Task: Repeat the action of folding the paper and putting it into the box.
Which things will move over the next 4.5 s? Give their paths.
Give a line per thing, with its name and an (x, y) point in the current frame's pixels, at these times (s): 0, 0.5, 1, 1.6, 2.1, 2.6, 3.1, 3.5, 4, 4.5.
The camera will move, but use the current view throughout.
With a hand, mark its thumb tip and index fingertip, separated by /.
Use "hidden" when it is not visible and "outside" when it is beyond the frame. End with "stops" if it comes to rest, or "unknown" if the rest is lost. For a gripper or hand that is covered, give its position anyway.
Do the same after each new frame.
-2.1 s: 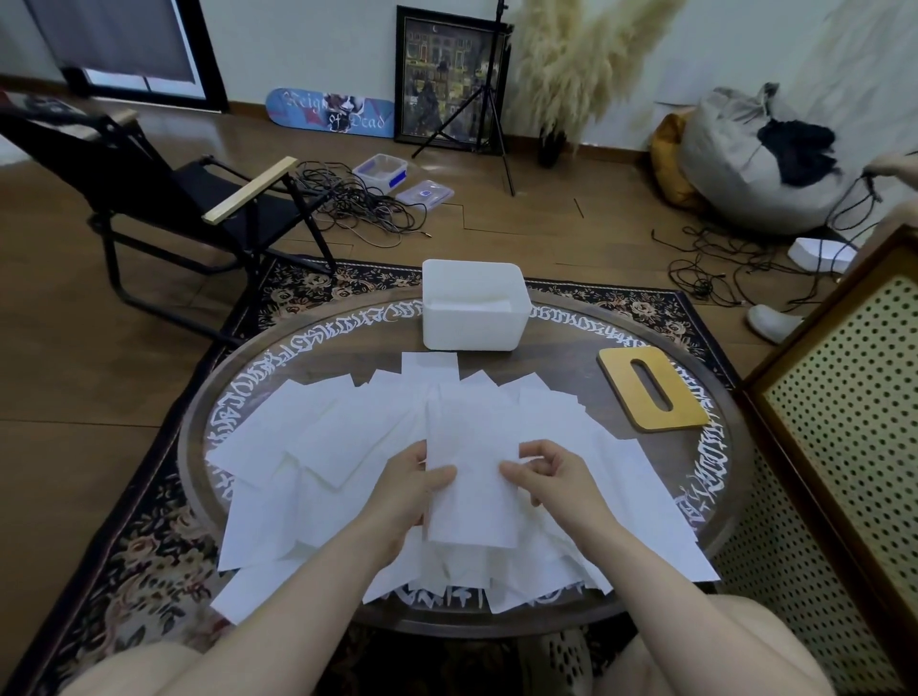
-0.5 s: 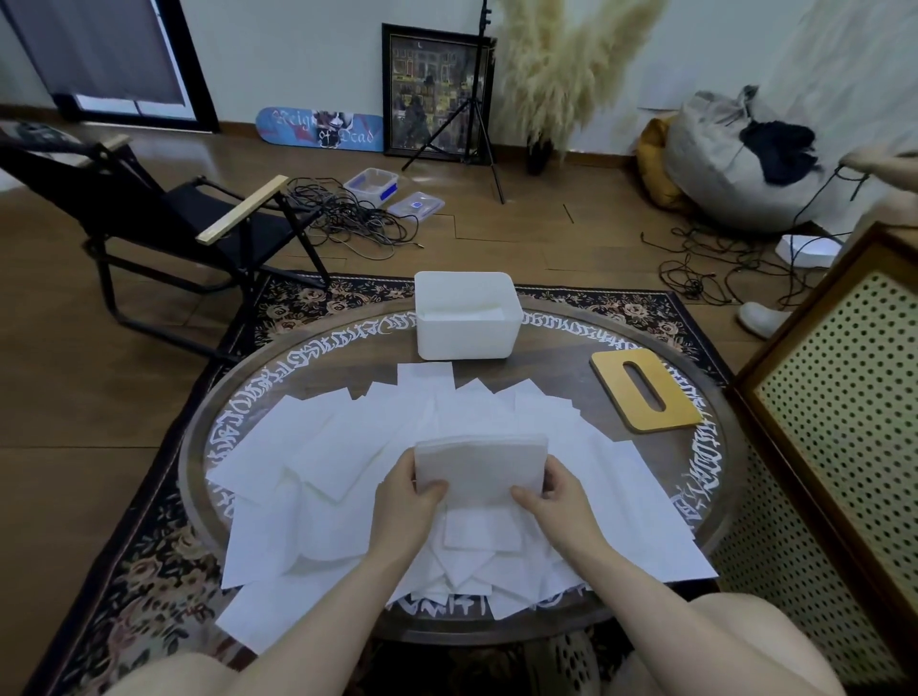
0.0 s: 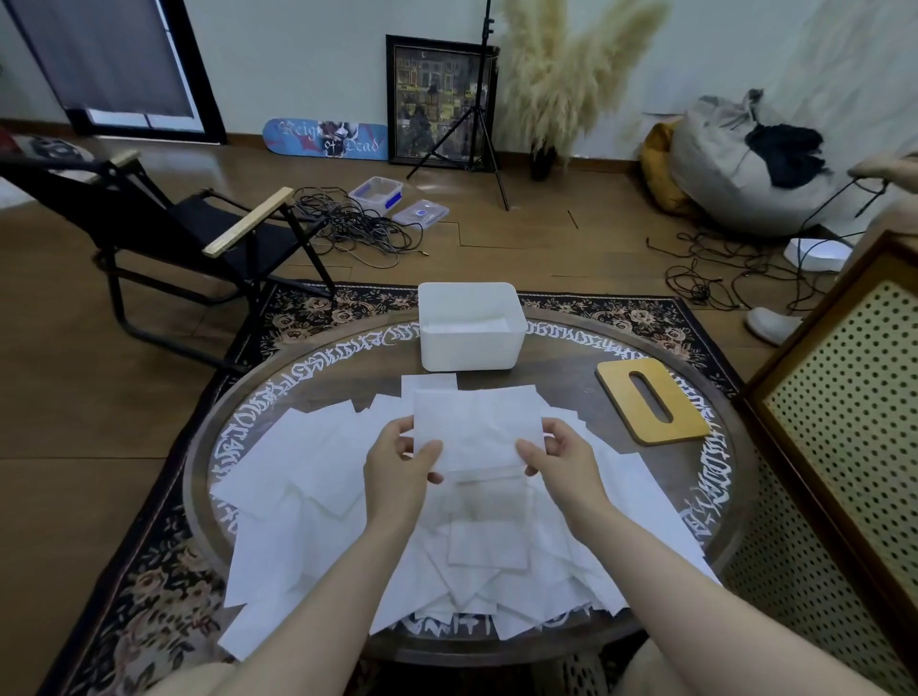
white paper napkin stack: (478, 432) (476, 353) (478, 305) (474, 309) (476, 323) (466, 325) stops
white paper napkin: hidden hidden hidden hidden hidden hidden (472, 470) (466, 480) (475, 469) (452, 480)
left hand: (434, 441)/(425, 422) (426, 364)/(427, 346) (432, 304)/(432, 299) (428, 303)/(433, 303) (453, 308)/(448, 299) (410, 368)/(410, 349) (388, 483)/(393, 449) (424, 494)/(427, 441) (461, 479)/(446, 488) (431, 468)/(440, 467)
right hand: (521, 444)/(520, 434) (515, 370)/(515, 361) (512, 312)/(513, 307) (506, 305)/(509, 291) (501, 309)/(501, 299) (484, 378)/(482, 357) (461, 473)/(464, 442) (487, 458)/(477, 461) (494, 469)/(495, 470) (505, 476)/(505, 474)

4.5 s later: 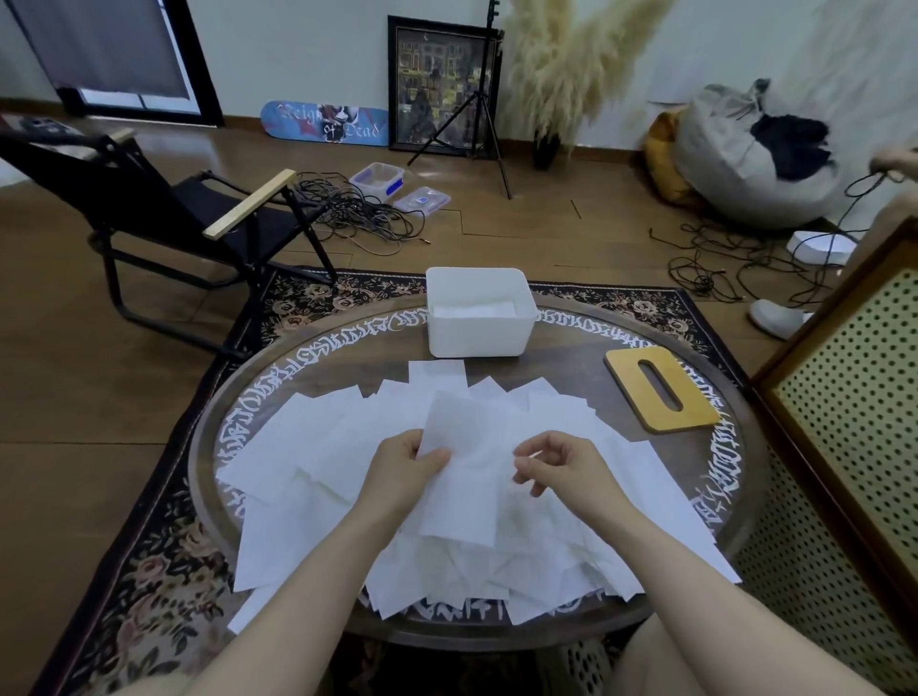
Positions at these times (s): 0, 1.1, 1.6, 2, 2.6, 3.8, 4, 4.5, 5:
white paper napkin: (466, 466) (429, 458) (426, 458) (428, 458) (446, 464) (311, 483) (263, 496) (198, 530) (202, 532)
white paper napkin: hidden (504, 489) (502, 489) (505, 485) (500, 457) hidden hidden hidden hidden
white paper napkin: (254, 608) (254, 608) (254, 608) (254, 608) (254, 608) (254, 608) (254, 608) (254, 608) (266, 553)
left hand: (445, 454)/(454, 452) (405, 462)/(420, 451) (398, 466)/(414, 452) (403, 466)/(417, 452) (423, 465)/(446, 454) (299, 484)/(296, 458) (247, 498)/(246, 476) (185, 531)/(185, 512) (191, 535)/(188, 515)
right hand: (519, 462)/(520, 461) (528, 473)/(528, 453) (532, 467)/(531, 444) (526, 474)/(527, 477) (521, 441)/(517, 450) (350, 461)/(341, 463) (331, 496)/(325, 484) (323, 667)/(290, 584) (300, 575)/(295, 582)

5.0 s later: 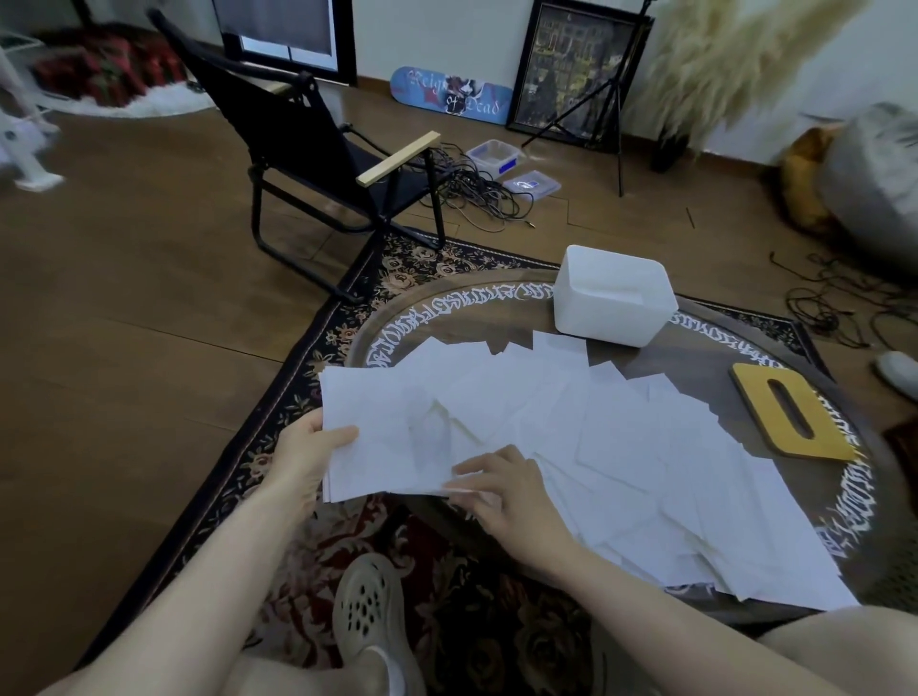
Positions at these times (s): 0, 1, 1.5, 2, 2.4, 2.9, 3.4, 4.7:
white paper napkin: (367, 432) (478, 413) (557, 407) (601, 440) (624, 420) (631, 430) stops
white paper napkin: (448, 456) (531, 404) (576, 410) hidden hidden hidden hidden hidden
left hand: (358, 432)/(357, 415) (469, 394)/(482, 390) (538, 378)/(553, 383) (602, 418)/(612, 415) (594, 406)/(595, 389) (598, 423)/(608, 390) (600, 422)/(611, 401) (614, 380)/(611, 393)
right hand: (449, 488)/(440, 494) (546, 380)/(536, 379) (596, 382)/(592, 389) (649, 408)/(658, 372) (661, 413)/(665, 409) (658, 441)/(664, 425) (658, 437)/(673, 433) (650, 441)/(656, 432)

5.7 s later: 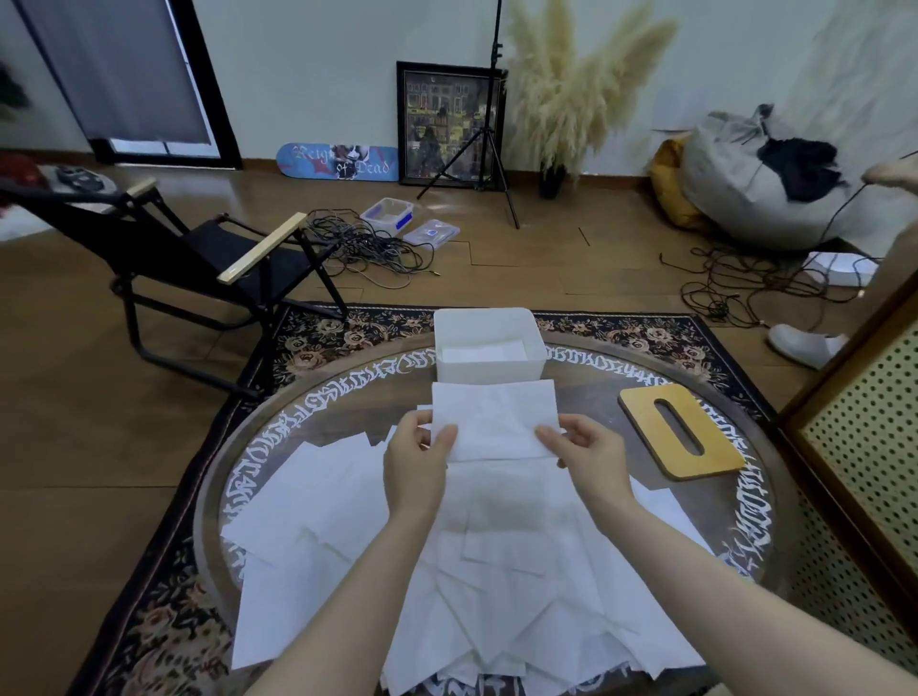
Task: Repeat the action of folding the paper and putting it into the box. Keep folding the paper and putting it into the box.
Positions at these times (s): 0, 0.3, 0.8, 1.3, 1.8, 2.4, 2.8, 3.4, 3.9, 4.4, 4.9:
white paper napkin: (495, 420) (490, 354) (488, 338) (489, 351) stops
white paper napkin: hidden hidden hidden hidden hidden (505, 515) (506, 507) (511, 519) (530, 548) (530, 523) (529, 524)
left hand: (450, 426)/(446, 420) (448, 361)/(450, 351) (447, 332)/(443, 322) (452, 333)/(448, 322) (451, 385)/(450, 363) (445, 520)/(448, 479) (437, 551)/(442, 510) (504, 537)/(499, 530) (514, 520)/(518, 520) (504, 515)/(515, 498) (501, 520)/(514, 508)
right hand: (539, 429)/(540, 423) (528, 361)/(534, 356) (524, 337)/(528, 327) (522, 336)/(524, 328) (518, 396)/(518, 376) (511, 558)/(508, 499) (521, 542)/(516, 526) (542, 512)/(535, 518) (562, 537)/(570, 540) (661, 546)/(686, 554) (654, 533)/(666, 545)

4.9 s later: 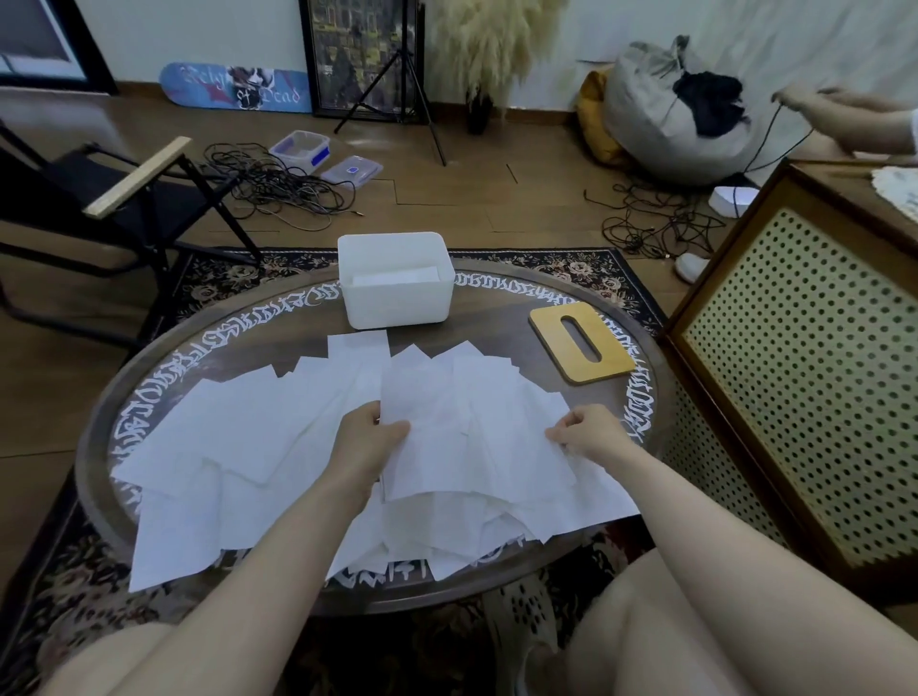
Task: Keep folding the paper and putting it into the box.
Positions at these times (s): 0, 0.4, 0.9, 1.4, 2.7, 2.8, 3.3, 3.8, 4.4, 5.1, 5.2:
white paper napkin: (429, 428) (414, 435) (422, 432) (431, 453) (423, 425) (422, 427) (418, 409) (392, 324) (396, 257) (399, 278) (399, 276)
white paper napkin: (522, 439) (507, 417) (450, 422) hidden hidden hidden hidden hidden hidden hidden hidden
left hand: (402, 427)/(414, 414) (389, 429)/(401, 418) (403, 419)/(420, 410) (415, 440)/(436, 420) (386, 433)/(392, 407) (384, 440)/(392, 413) (375, 423)/(368, 427) (346, 338)/(345, 316) (351, 260)/(350, 249) (352, 260)/(352, 251) (359, 258)/(356, 244)
right hand: (550, 430)/(560, 438) (524, 401)/(527, 408) (470, 410)/(471, 415) (474, 414)/(481, 372) (451, 419)/(456, 410) (451, 427)/(453, 415) (452, 430)/(448, 414) (445, 338)/(447, 320) (438, 264)/(439, 254) (433, 256)/(433, 249) (433, 258)/(432, 251)

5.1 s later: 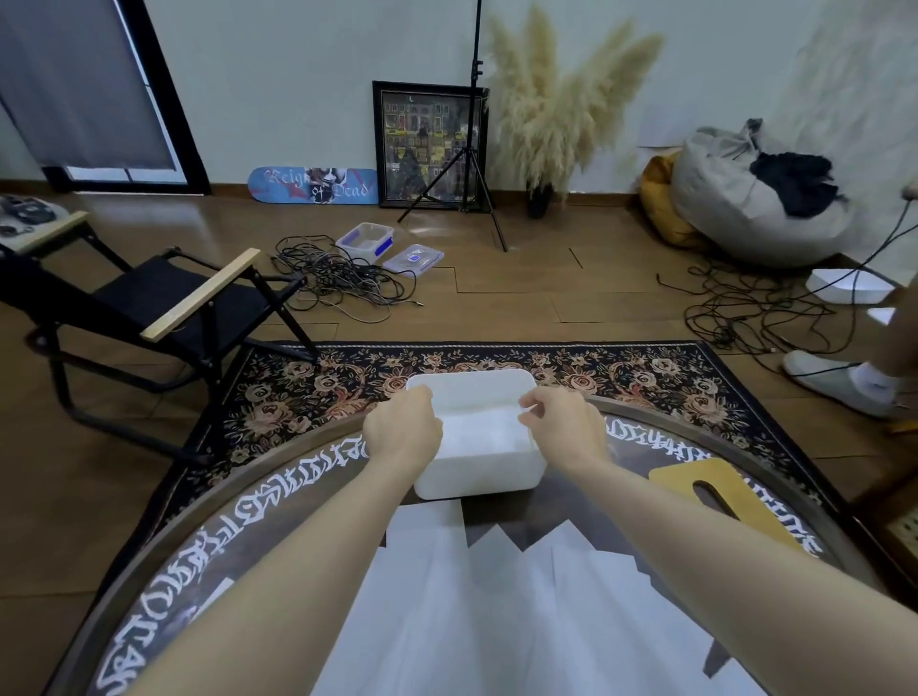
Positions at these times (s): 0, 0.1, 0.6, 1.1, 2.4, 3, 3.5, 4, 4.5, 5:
left hand: (424, 413)/(424, 398) (434, 414)/(430, 390) (448, 494)/(446, 454) outside/(436, 630) outside outside outside outside outside outside
right hand: (526, 407)/(523, 395) (526, 411)/(523, 399) (535, 491)/(539, 457) (596, 672)/(590, 614) outside outside outside outside outside outside

